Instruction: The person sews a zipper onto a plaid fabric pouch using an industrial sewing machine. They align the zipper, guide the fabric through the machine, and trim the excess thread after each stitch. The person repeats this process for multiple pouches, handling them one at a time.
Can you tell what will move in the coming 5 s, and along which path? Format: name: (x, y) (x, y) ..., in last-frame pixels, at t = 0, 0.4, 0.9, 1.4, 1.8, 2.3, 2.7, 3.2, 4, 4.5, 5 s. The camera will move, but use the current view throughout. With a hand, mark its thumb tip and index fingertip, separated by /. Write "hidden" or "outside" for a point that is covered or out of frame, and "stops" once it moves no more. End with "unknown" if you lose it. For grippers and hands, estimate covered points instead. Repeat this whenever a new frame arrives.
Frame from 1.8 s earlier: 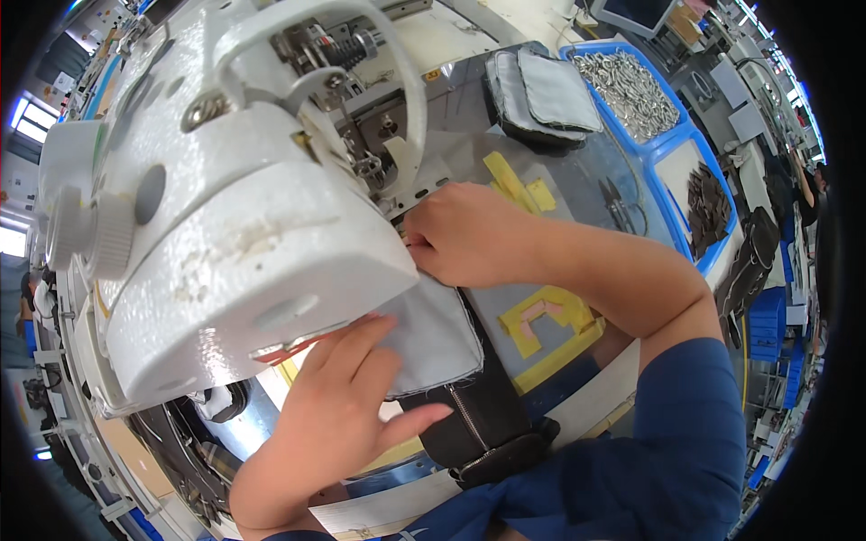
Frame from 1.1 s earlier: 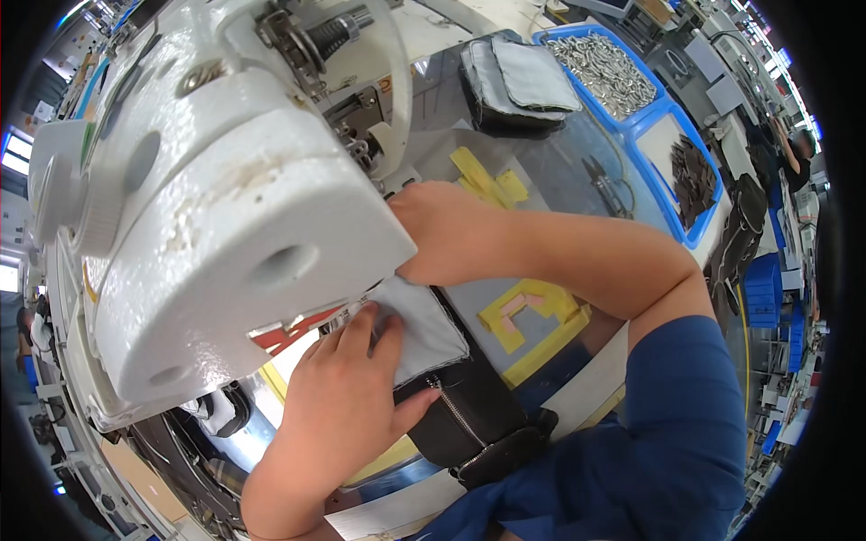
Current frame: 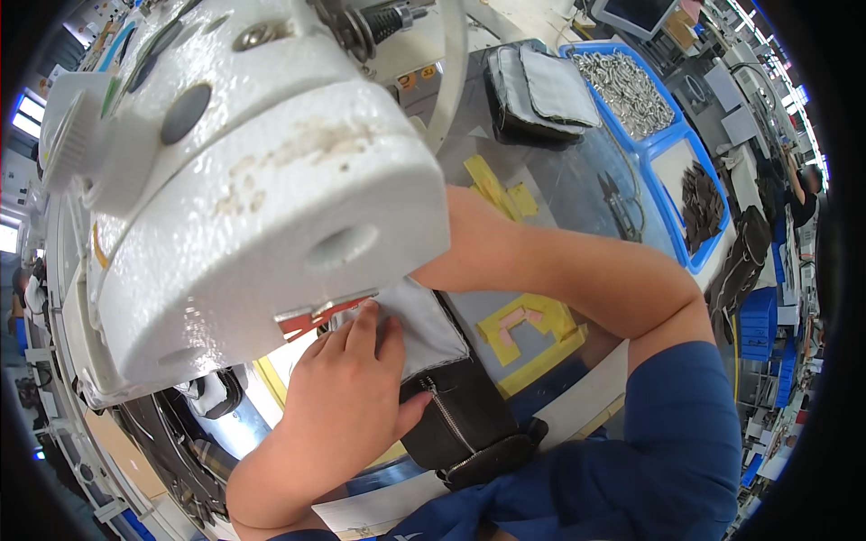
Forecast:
dark zippered pouch assembly with gray lining: (436, 379) (446, 376) (477, 369) (468, 344) (466, 340) (706, 167) hidden hidden (765, 368) (748, 349) (743, 347)
left hand: (419, 401)/(392, 330) (423, 398)/(396, 327) (454, 389)/(433, 345) (411, 369)/(419, 336) (412, 383)/(414, 375) (430, 373)/(425, 351) (417, 323)/(410, 305) (404, 308)/(396, 292) (421, 321)/(417, 302) (411, 325)/(406, 305) (409, 327)/(407, 303)
right hand: (398, 245)/(405, 241) (407, 239)/(411, 232) (429, 233)/(429, 226) (446, 229)/(447, 221) (498, 315)/(478, 285) unknown

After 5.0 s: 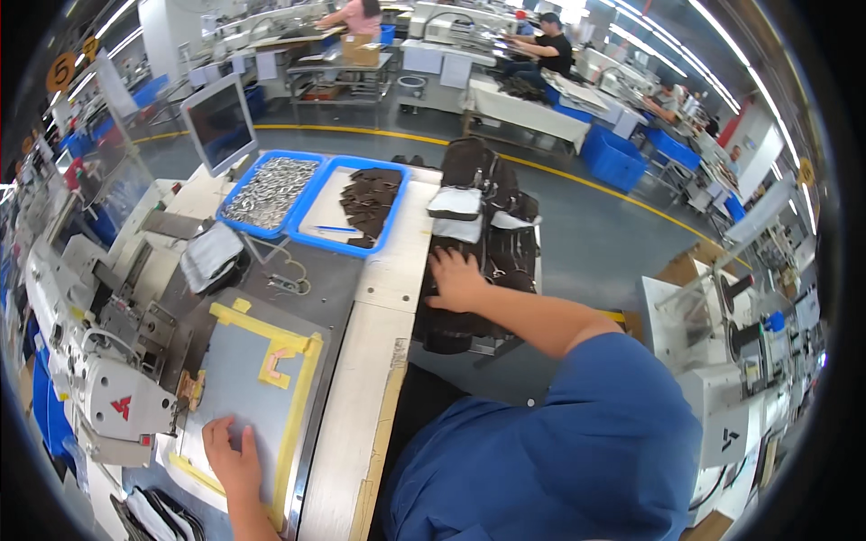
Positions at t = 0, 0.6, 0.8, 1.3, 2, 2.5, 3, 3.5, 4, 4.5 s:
dark zipper panel with plaid ends: hidden hidden hidden hidden outside hidden (150, 472) (155, 449) (181, 436) (192, 445)
left hand: (244, 435)/(230, 423) (249, 437)/(233, 423) (249, 436)/(233, 424) (236, 465)/(223, 463) outside outside (214, 458)/(197, 437) (248, 456)/(229, 439) (269, 465)/(251, 453) (251, 483)/(225, 483)
right hand: (427, 300)/(431, 254) (463, 191)/(466, 161) (460, 179)/(463, 156) (471, 171)/(472, 159) (292, 240)/(288, 235) (262, 439)/(240, 426) (289, 481)/(280, 472) (205, 425)/(193, 417) (226, 454)/(210, 434) (237, 469)/(212, 448)

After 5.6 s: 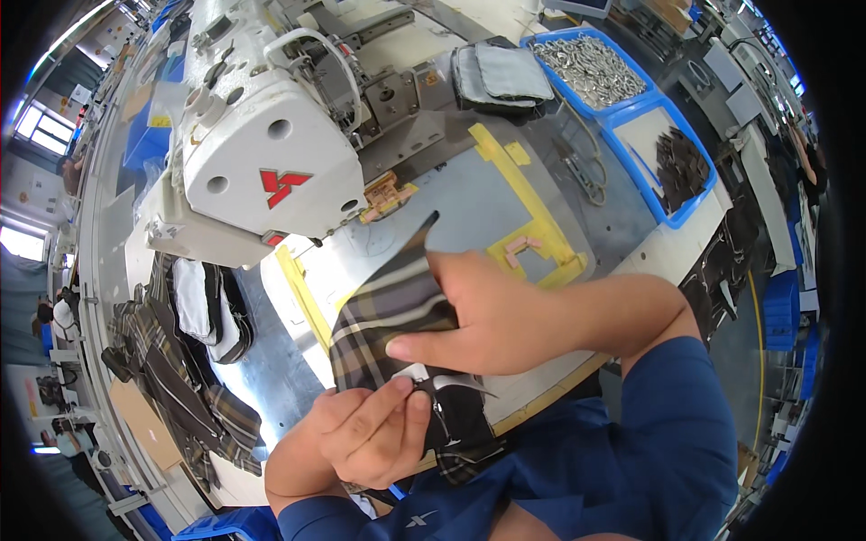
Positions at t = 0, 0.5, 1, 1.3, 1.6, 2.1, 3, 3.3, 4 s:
dark zipper panel with plaid ends: (413, 365) (411, 381) (411, 392) (413, 399) (415, 404) (401, 397) (408, 402) (416, 395) (434, 354)
left hand: (403, 396)/(414, 401) (384, 407)/(402, 416) (411, 418)/(424, 436) (402, 407)/(408, 421) (401, 404)/(404, 412) (372, 429)/(355, 416) (399, 420)/(393, 417) (403, 437)/(402, 418) (393, 292)/(376, 273)
right hand: (402, 350)/(379, 294) (440, 358)/(417, 345) (448, 394)/(448, 380) (444, 396)/(435, 385) (446, 394)/(432, 378) (447, 403)/(435, 398) (453, 414)/(440, 409) (455, 413)/(441, 405) (408, 273)/(412, 260)

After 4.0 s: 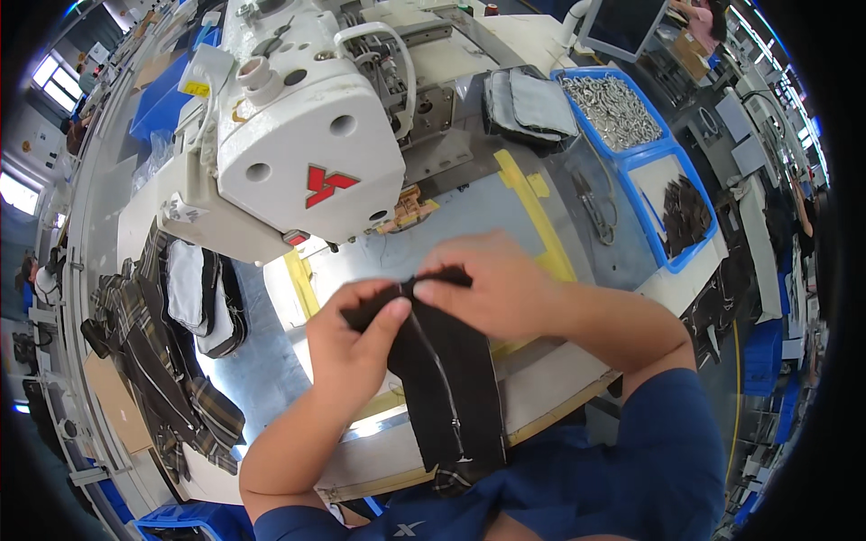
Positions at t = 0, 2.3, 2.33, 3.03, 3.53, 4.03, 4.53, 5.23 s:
dark zipper panel with plaid ends: (441, 372) (455, 335) (457, 335) (457, 337) (460, 326) stops
small dark fabric tab: hidden hidden hidden (667, 225) (446, 225) (426, 249) (424, 254) (418, 247)
left hand: (406, 306)/(390, 284) (443, 332)/(408, 251) (441, 331)/(406, 251) (434, 325)/(410, 248) (453, 333)/(442, 284) (460, 340)/(442, 287) (460, 341)/(443, 288) (443, 317)/(417, 260)
right hand: (426, 290)/(429, 276) (454, 289)/(448, 249) (459, 283)/(456, 245) (666, 233)/(668, 220) (455, 243)/(454, 232) (442, 256)/(433, 243) stops

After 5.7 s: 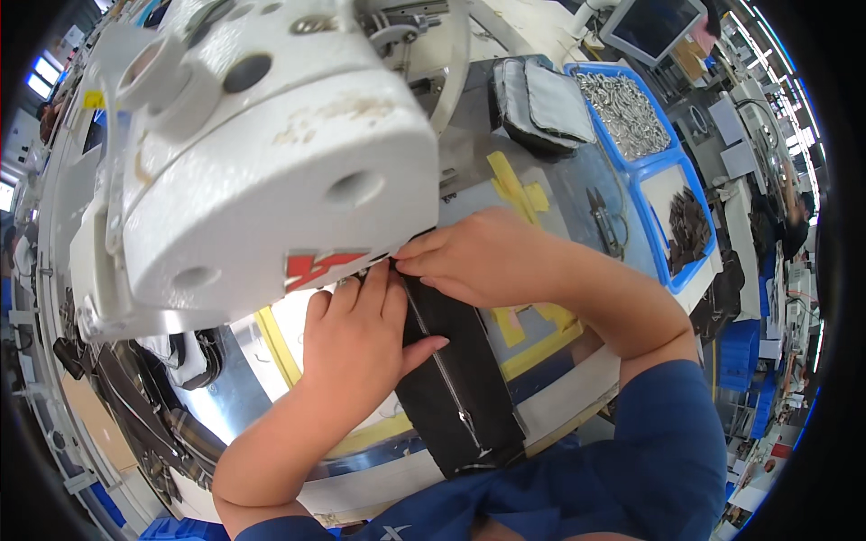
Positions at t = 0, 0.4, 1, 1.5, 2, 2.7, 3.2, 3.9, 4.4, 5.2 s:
dark zipper panel with plaid ends: (447, 372) (439, 375) (438, 373) (428, 378) (448, 359) (453, 353) (455, 357) stops
small dark fabric tab: (394, 261) (387, 263) hidden hidden hidden hidden (417, 258) (412, 260) (410, 260) hidden
silver metal ring: hidden hidden hidden hidden hidden (630, 129) (428, 258) (416, 267) (412, 266) hidden
left hand: (430, 345)/(388, 277) (428, 345)/(379, 277) (432, 344)/(379, 280) (414, 339)/(368, 272) (422, 346)/(402, 274) (426, 346)/(410, 282) (437, 355)/(426, 294) (437, 356)/(420, 280) (442, 361)/(417, 281) (442, 354)/(415, 273)
right hand: (432, 281)/(413, 267) (421, 278)/(405, 266) (419, 284)/(401, 264) (405, 288)/(385, 267) (467, 271)/(447, 244) (626, 130)/(630, 128) (440, 266)/(428, 257) (433, 264)/(420, 256) (431, 265)/(439, 257) (450, 274)/(427, 251)

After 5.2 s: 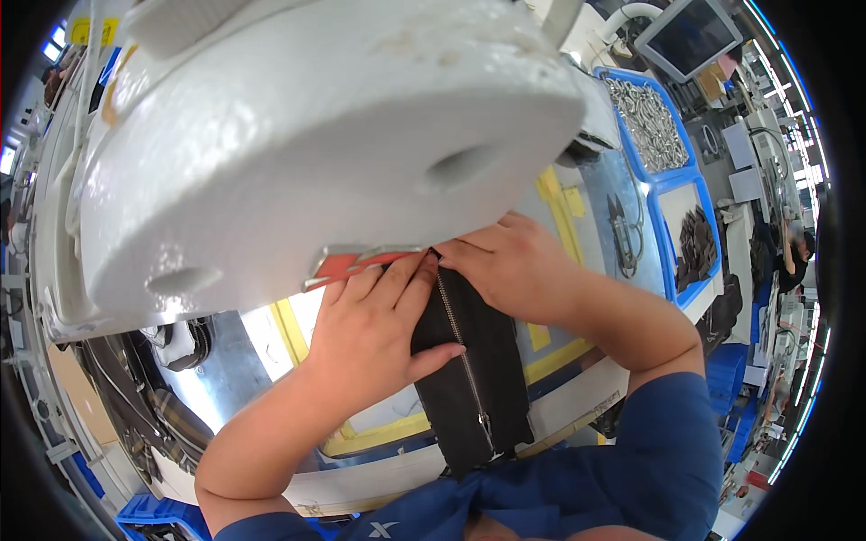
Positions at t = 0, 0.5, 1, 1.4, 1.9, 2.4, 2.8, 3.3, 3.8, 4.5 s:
dark zipper panel with plaid ends: (467, 360) (467, 357) (434, 371) (438, 366) (434, 368) (435, 378) (436, 377) (432, 369) (430, 366) (427, 356)
left hand: (447, 352)/(428, 264) (437, 337)/(426, 264) (402, 325)/(382, 257) (415, 331)/(392, 260) (417, 328)/(387, 259) (413, 329)/(388, 254) (411, 323)/(389, 247) (397, 314)/(381, 247) (403, 311)/(383, 249) (393, 270)/(370, 264)
right hand: (465, 268)/(444, 242) (457, 259)/(439, 241) (425, 261)/(410, 249) (430, 262)/(417, 251) (420, 277)/(417, 254) (412, 291)/(406, 243) (411, 288)/(407, 245) (404, 272)/(396, 231) (407, 257)/(416, 231) (498, 474)/(504, 457)

